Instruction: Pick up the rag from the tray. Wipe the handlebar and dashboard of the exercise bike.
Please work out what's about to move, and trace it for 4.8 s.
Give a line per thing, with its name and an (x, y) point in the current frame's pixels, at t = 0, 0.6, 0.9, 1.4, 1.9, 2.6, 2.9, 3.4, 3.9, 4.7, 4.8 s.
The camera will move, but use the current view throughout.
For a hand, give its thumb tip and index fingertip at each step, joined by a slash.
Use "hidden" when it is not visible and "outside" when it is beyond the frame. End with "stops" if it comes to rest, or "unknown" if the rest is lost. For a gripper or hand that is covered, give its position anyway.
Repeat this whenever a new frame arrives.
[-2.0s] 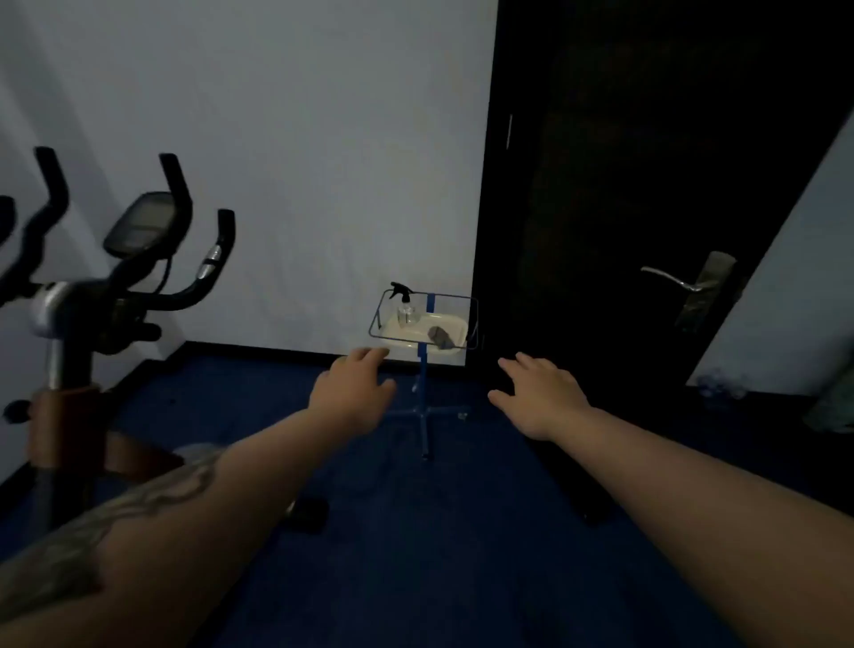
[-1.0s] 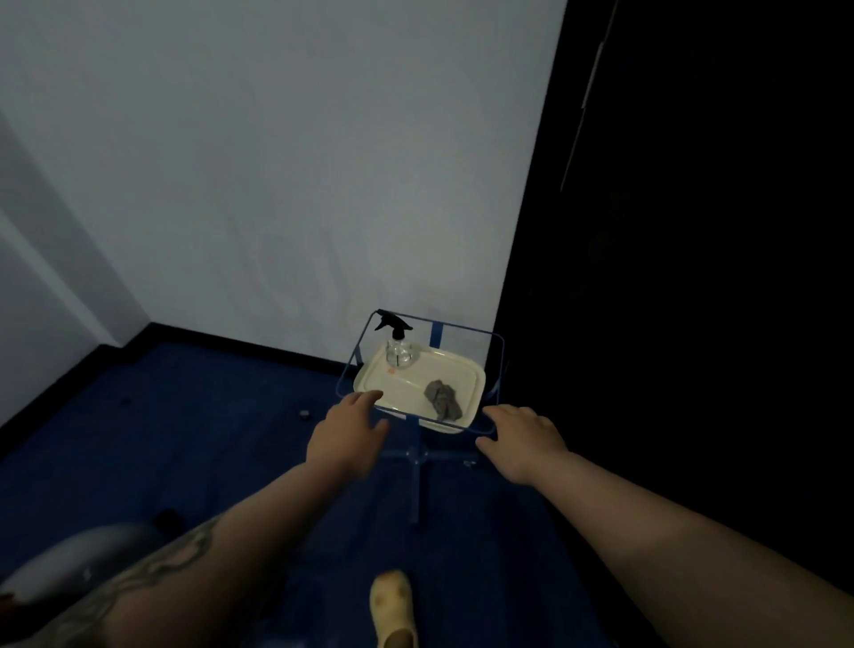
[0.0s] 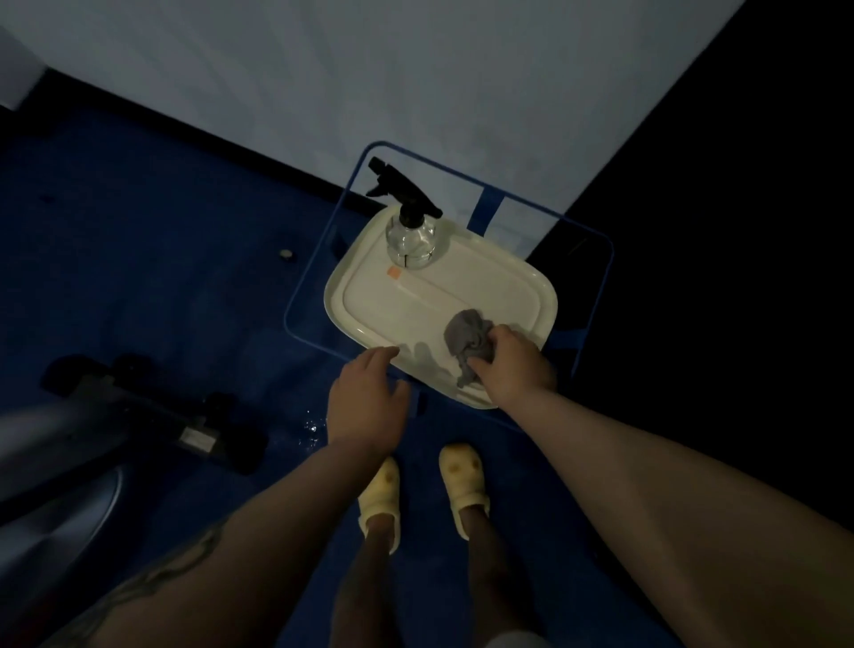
gray cleaning rag: (467, 342) (459, 345) (380, 372) outside hidden hidden hidden hidden hidden hidden hidden
left hand: (397, 378)/(394, 342) (375, 388)/(367, 348) (258, 462)/(231, 416) outside outside unknown
right hand: (470, 353)/(488, 344) (460, 338)/(475, 340) (370, 368)/(394, 369) outside unknown

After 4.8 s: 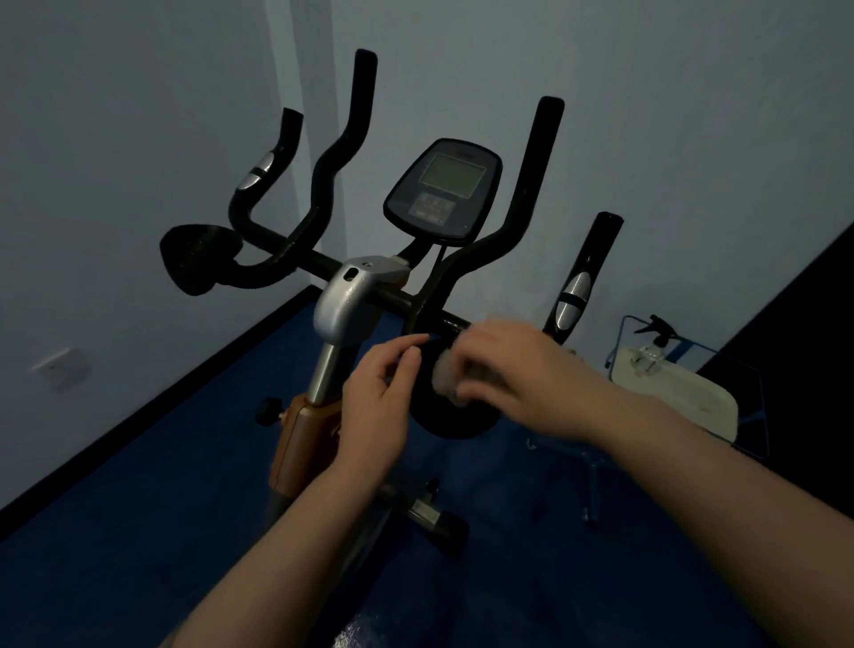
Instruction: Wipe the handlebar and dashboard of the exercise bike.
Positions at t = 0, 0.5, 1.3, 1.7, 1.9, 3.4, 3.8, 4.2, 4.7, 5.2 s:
gray cleaning rag: (447, 375) (463, 353) (483, 349) (455, 330) (449, 328) (448, 351) (405, 358) (435, 348) (484, 383) (516, 362)
left hand: (412, 350)/(429, 335) (417, 356)/(433, 334) (423, 362)/(426, 332) (423, 364)/(420, 331) (422, 361)/(419, 331) (409, 369)/(413, 355) (412, 381)/(411, 379) (416, 366)/(415, 347) (429, 364)/(436, 333) (463, 337)/(470, 328)
right hand: (455, 395)/(457, 379) (461, 362)/(468, 357) (479, 346)/(486, 349) (454, 325)/(463, 329) (446, 320)/(456, 322) (457, 326)/(430, 326) (395, 340)/(392, 361) (447, 326)/(444, 346) (496, 356)/(481, 359) (524, 359)/(510, 331)

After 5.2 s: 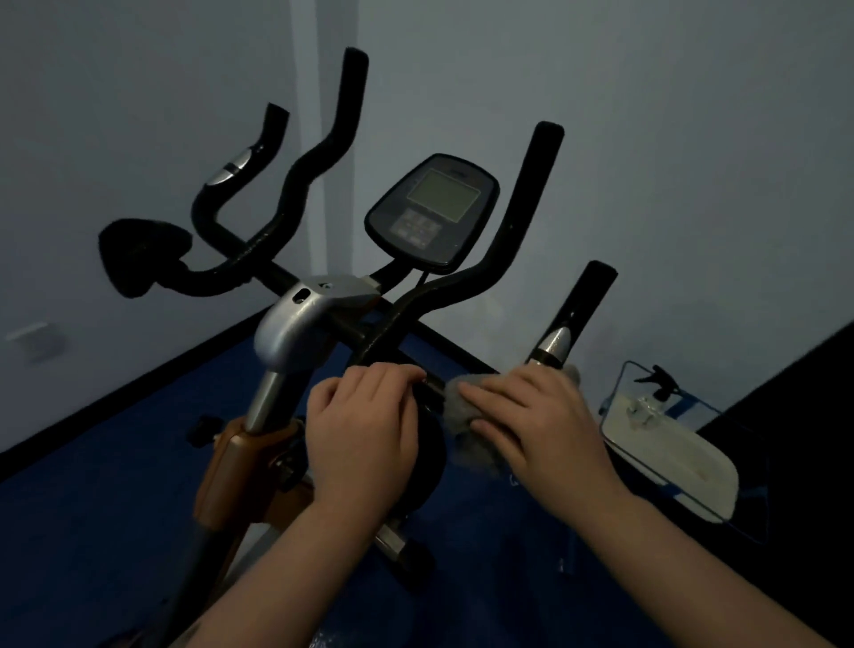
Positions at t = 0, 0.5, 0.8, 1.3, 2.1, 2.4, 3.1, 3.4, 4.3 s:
gray cleaning rag: (470, 425) (412, 381) (419, 384) (507, 403) (585, 302) (589, 284) (581, 263) (603, 274) (488, 367)
left hand: (407, 390)/(419, 379) (389, 380)/(390, 380) (391, 379)/(395, 383) (404, 383)/(407, 377) (516, 346)/(523, 337) (517, 355)/(515, 376) (520, 356)/(513, 380) (518, 357)/(512, 378) (376, 378)/(382, 368)
right hand: (479, 423)/(468, 387) (410, 370)/(429, 369) (421, 375)/(424, 364) (512, 371)/(506, 366) (558, 309)/(555, 300) (559, 301)/(563, 299) (611, 231)/(584, 253) (578, 294)/(563, 289) (462, 414)/(480, 415)

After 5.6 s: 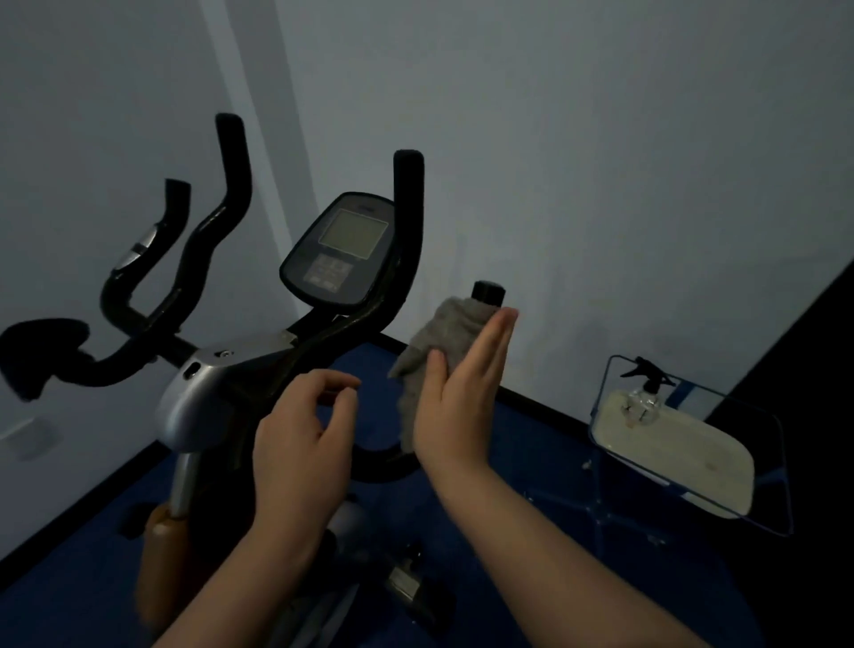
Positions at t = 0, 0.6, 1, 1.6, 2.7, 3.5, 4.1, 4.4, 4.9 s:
gray cleaning rag: (438, 351) (461, 339) (399, 421) (289, 423) (227, 428) (261, 403) (259, 385) (273, 375) (277, 352)
left hand: (351, 387)/(364, 381) (333, 390)/(345, 382) (239, 449)/(251, 434) (217, 447)/(226, 453) (211, 475)/(215, 474) (223, 457)/(222, 433) (253, 446)/(244, 415) (251, 447)/(244, 417) (271, 448)/(243, 402)
right hand: (438, 344)/(505, 305) (437, 363)/(447, 307) (391, 472)/(370, 421) (308, 448)/(291, 391) (251, 436)/(230, 439) (276, 399)/(250, 398) (246, 388)/(253, 378) (266, 369)/(266, 363) (276, 370)/(280, 367)

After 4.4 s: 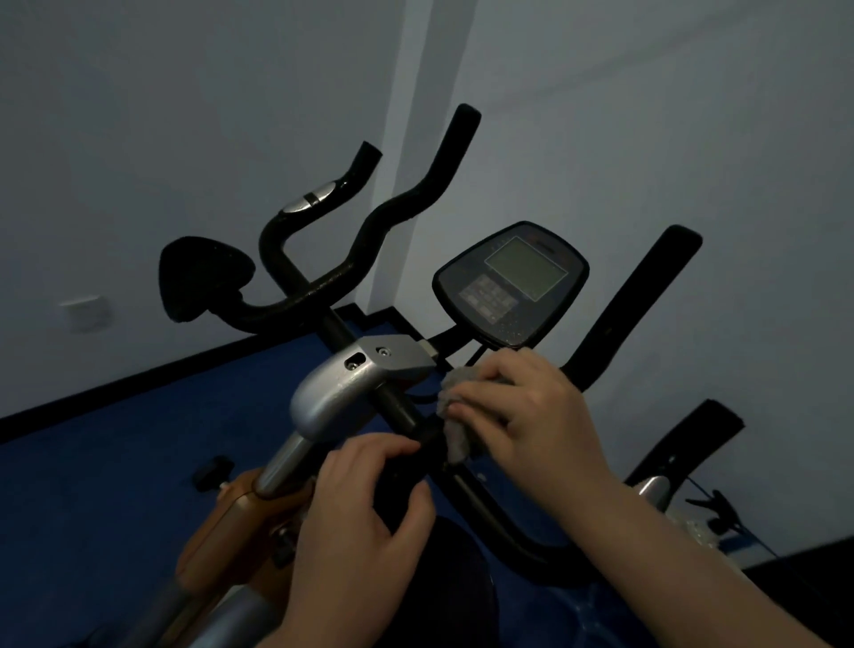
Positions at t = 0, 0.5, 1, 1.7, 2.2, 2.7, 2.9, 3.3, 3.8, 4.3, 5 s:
gray cleaning rag: (458, 412) (468, 387) (551, 391) (541, 405) (585, 377) (626, 316) (610, 346) (615, 337) (620, 276) (607, 283) (592, 320)
left hand: (427, 491)/(429, 453) (441, 497)/(442, 440) (464, 451)/(469, 393) (518, 355)/(530, 362) (540, 356)/(547, 369) (540, 361)/(546, 374) (545, 361)/(548, 374) (551, 359)/(548, 373) (542, 354)/(540, 373) (532, 352)/(530, 371) (526, 351)/(522, 375)
right hand: (454, 402)/(452, 394) (466, 408)/(462, 403) (563, 360)/(562, 355) (552, 365)/(550, 353) (601, 335)/(605, 339) (664, 284)/(686, 277) (649, 320)/(651, 311) (661, 302)/(685, 276) (627, 267)/(618, 242) (607, 295)/(593, 300) (608, 319)/(586, 305)

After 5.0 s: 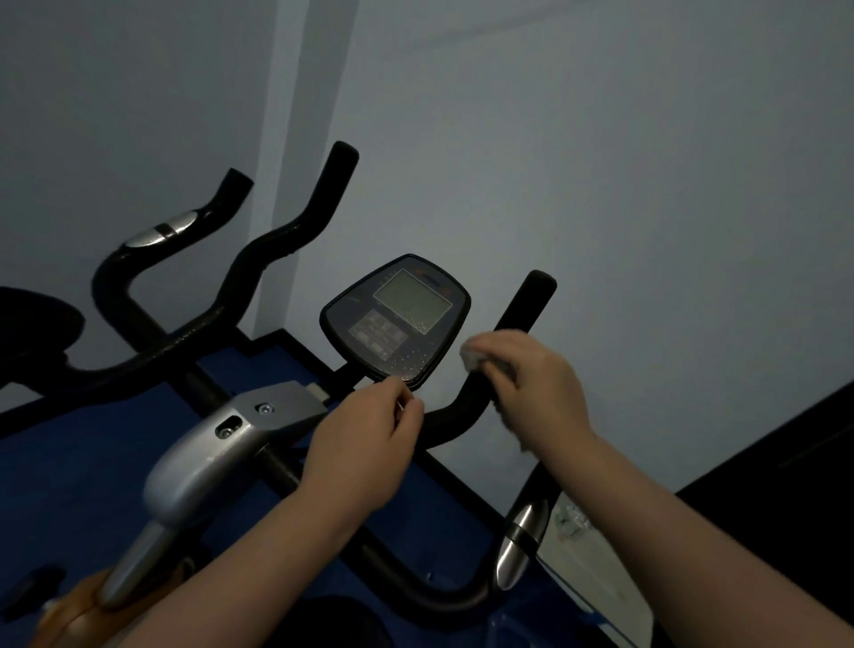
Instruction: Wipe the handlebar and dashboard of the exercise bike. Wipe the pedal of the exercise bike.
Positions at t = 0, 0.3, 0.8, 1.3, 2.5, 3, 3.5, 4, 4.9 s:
gray cleaning rag: (474, 358) (474, 429) (427, 426) (334, 492) (286, 477) (268, 478) (365, 512) outside hidden
left hand: (416, 394)/(414, 418) (392, 396)/(404, 410) (313, 480)/(338, 472) (253, 510)/(287, 511) (248, 545)/(276, 542) (257, 544)/(282, 543) (262, 578)/(289, 566) outside unknown
right hand: (488, 356)/(468, 344) (470, 392)/(448, 385) (433, 428)/(409, 413) (336, 499)/(302, 487) (270, 489)/(280, 472) (254, 480)/(257, 466) (353, 496)/(365, 492) outside unknown

